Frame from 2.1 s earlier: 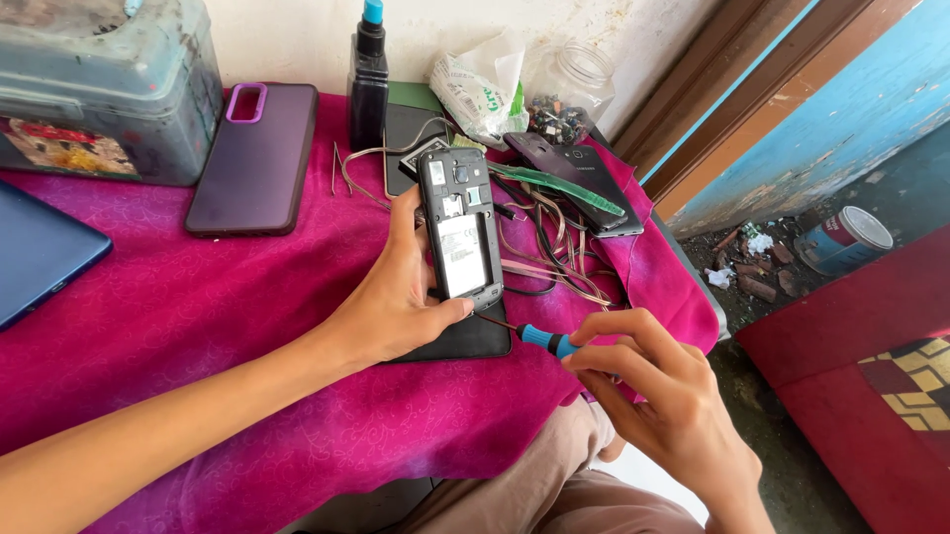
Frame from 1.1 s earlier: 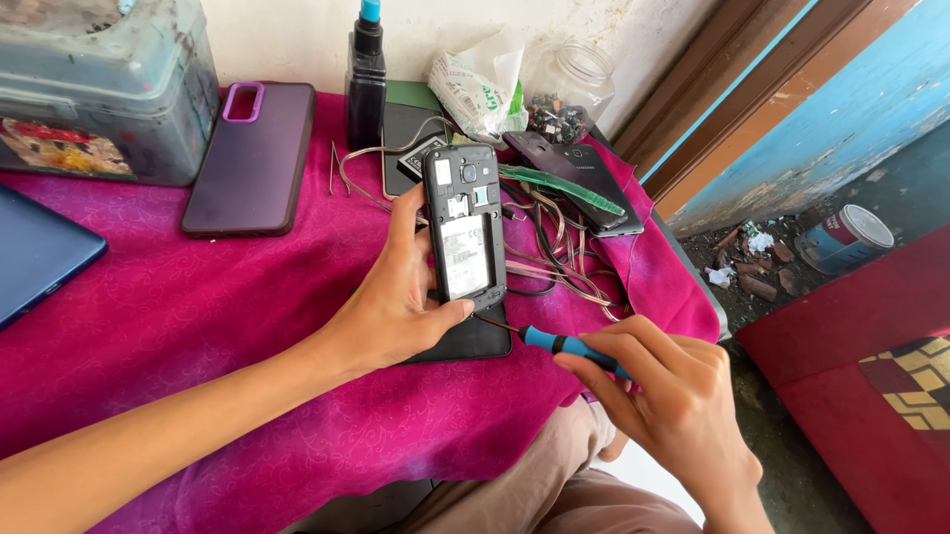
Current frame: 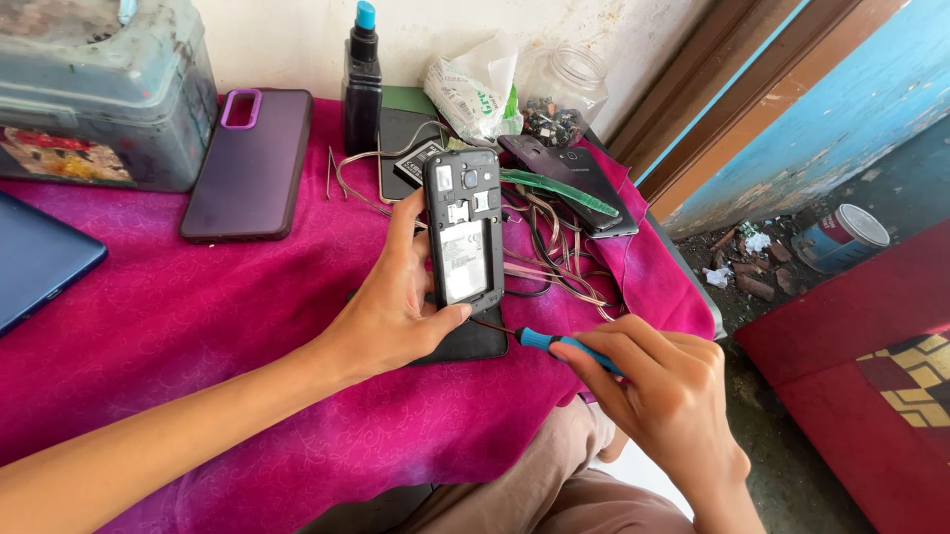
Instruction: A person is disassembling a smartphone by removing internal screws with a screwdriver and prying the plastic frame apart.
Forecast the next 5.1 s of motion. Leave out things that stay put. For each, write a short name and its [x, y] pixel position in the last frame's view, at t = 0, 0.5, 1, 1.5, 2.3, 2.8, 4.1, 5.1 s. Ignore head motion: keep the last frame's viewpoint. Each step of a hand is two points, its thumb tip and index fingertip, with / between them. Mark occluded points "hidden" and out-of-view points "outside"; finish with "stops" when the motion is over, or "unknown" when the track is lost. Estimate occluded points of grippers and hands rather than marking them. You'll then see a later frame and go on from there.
black smartphone with open back: [465, 231] [464, 231] [463, 227] [457, 225] [466, 230] [460, 227] [466, 228] [420, 202]
blue and black screwdriver: [549, 343] [549, 345] [548, 350] [543, 349] [540, 356] [538, 350] [537, 352] [520, 235]
left hand: [474, 305]/[444, 188] [473, 305]/[445, 189] [471, 301]/[445, 187] [468, 297]/[442, 185] [468, 299]/[452, 188] [466, 294]/[446, 183] [464, 290]/[451, 186] [440, 256]/[396, 161]
right hand: [549, 357]/[578, 345] [552, 352]/[578, 354] [542, 376]/[569, 352] [551, 376]/[551, 337] [538, 376]/[547, 349] [540, 374]/[540, 342] [529, 370]/[535, 352] [517, 235]/[534, 224]

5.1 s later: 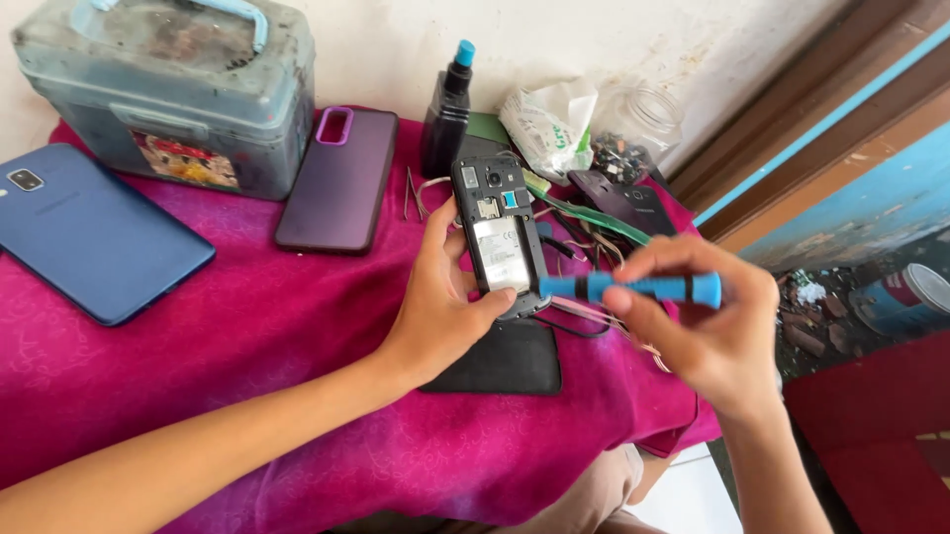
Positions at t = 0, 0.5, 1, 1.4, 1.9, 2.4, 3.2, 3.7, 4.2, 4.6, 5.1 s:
black smartphone with open back: [500, 237] [472, 222] [457, 227] [460, 225] [466, 226] [470, 229] [496, 237] [494, 244] [540, 268] [551, 267] [553, 266]
blue and black screwdriver: [609, 288] [446, 54] [315, 22] [331, 23] [340, 26] [330, 27] [446, 53] [645, 331] [671, 349] stops
left hand: [515, 293]/[480, 195] [506, 269]/[451, 195] [495, 265]/[432, 198] [497, 269]/[435, 201] [501, 272]/[440, 198] [504, 277]/[446, 204] [516, 287]/[454, 188] [497, 293]/[538, 277] [576, 370]/[571, 336] [582, 364]/[575, 337] [578, 356]/[570, 338]
right hand: [606, 288]/[624, 278] [463, 52]/[465, 53] [330, 17]/[326, 16] [347, 2]/[350, 17] outside/[360, 18] outside/[349, 22] [485, 28]/[479, 46] [701, 311]/[672, 318] [720, 340]/[704, 348] stops

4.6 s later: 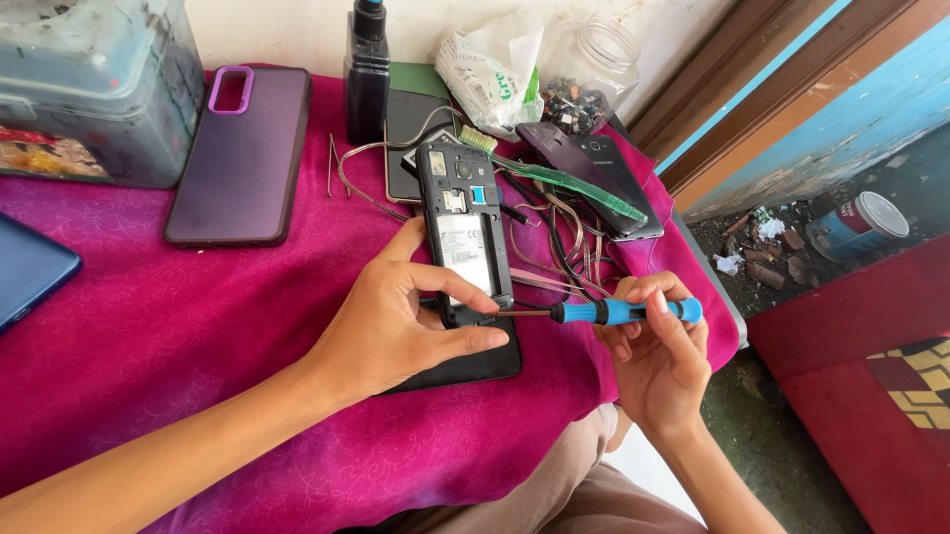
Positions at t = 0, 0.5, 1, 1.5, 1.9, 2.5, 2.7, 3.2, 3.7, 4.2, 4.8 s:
black smartphone with open back: [465, 231] [467, 230] [472, 236] [473, 238] [474, 243] [480, 242] [481, 242] [482, 244] [478, 241] [485, 248] [493, 253]
blue and black screwdriver: [600, 311] [601, 316] [612, 366] [608, 365] [602, 367] [610, 363] [608, 362] [606, 361] [616, 358] [631, 369] [597, 383]
left hand: [503, 338]/[497, 308] [499, 329]/[492, 310] [499, 338]/[491, 322] [499, 338]/[483, 326] [500, 340]/[466, 333] [500, 340]/[466, 335] [499, 341]/[467, 336] [500, 343]/[467, 339] [502, 341]/[477, 329] [499, 362]/[499, 249] [492, 363]/[508, 253]
right hand: [649, 297]/[634, 307] [650, 303]/[637, 312] [670, 384]/[649, 366] [663, 385]/[645, 367] [653, 387]/[638, 371] [670, 383]/[648, 366] [667, 380]/[646, 364] [666, 378]/[642, 363] [672, 371]/[650, 360] [686, 385]/[663, 371] [640, 402]/[627, 383]

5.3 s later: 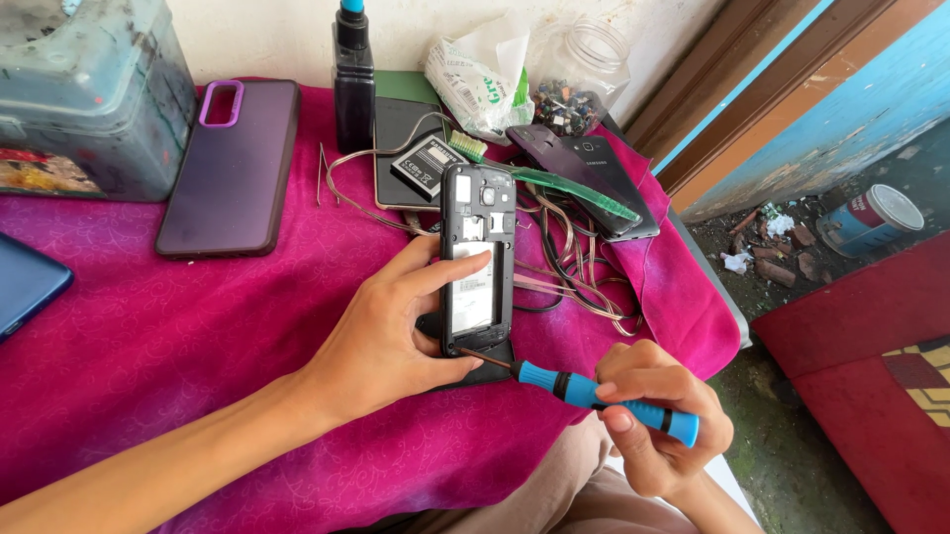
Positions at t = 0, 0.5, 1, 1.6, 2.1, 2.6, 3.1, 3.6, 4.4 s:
blue and black screwdriver: [577, 390] [561, 375] [541, 395] [537, 407] [534, 408] [520, 400] [529, 410] [521, 419] [516, 420]
left hand: [480, 369]/[492, 257] [473, 349]/[479, 242] [472, 340]/[484, 246] [471, 342]/[482, 244] [471, 346]/[484, 246] [467, 344]/[479, 246] [471, 345]/[483, 254] [472, 349]/[489, 258] [469, 348]/[492, 256]
right hand: [613, 411]/[608, 392] [572, 407]/[590, 386] [561, 432]/[567, 403] [536, 434]/[577, 426] [535, 438]/[556, 411] [543, 422]/[523, 404] [497, 444]/[539, 397] [526, 456]/[516, 432] [519, 442]/[526, 437]

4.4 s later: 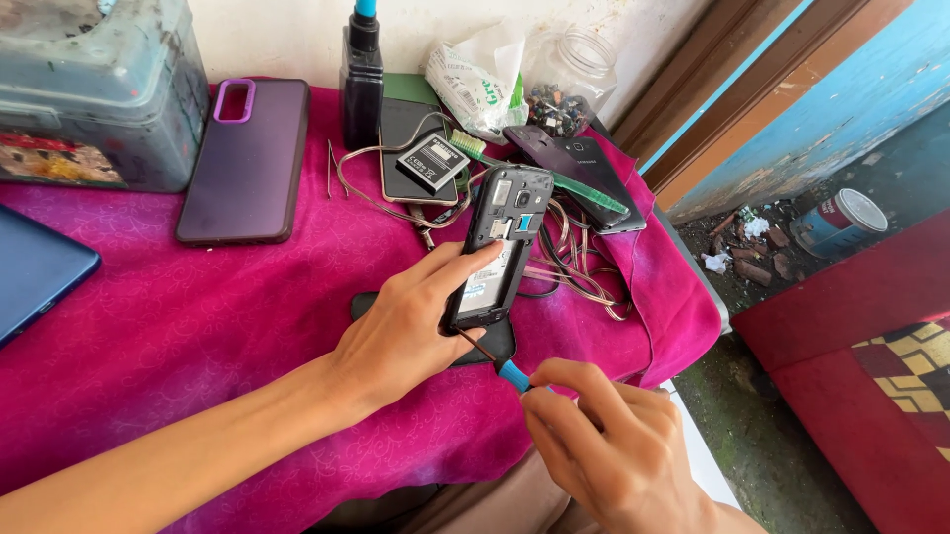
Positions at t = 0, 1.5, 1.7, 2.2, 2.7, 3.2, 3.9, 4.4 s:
right hand: [530, 406]/[536, 402] [511, 395]/[527, 388] [511, 395]/[534, 384] [524, 401]/[528, 394] [519, 400]/[526, 389] stops

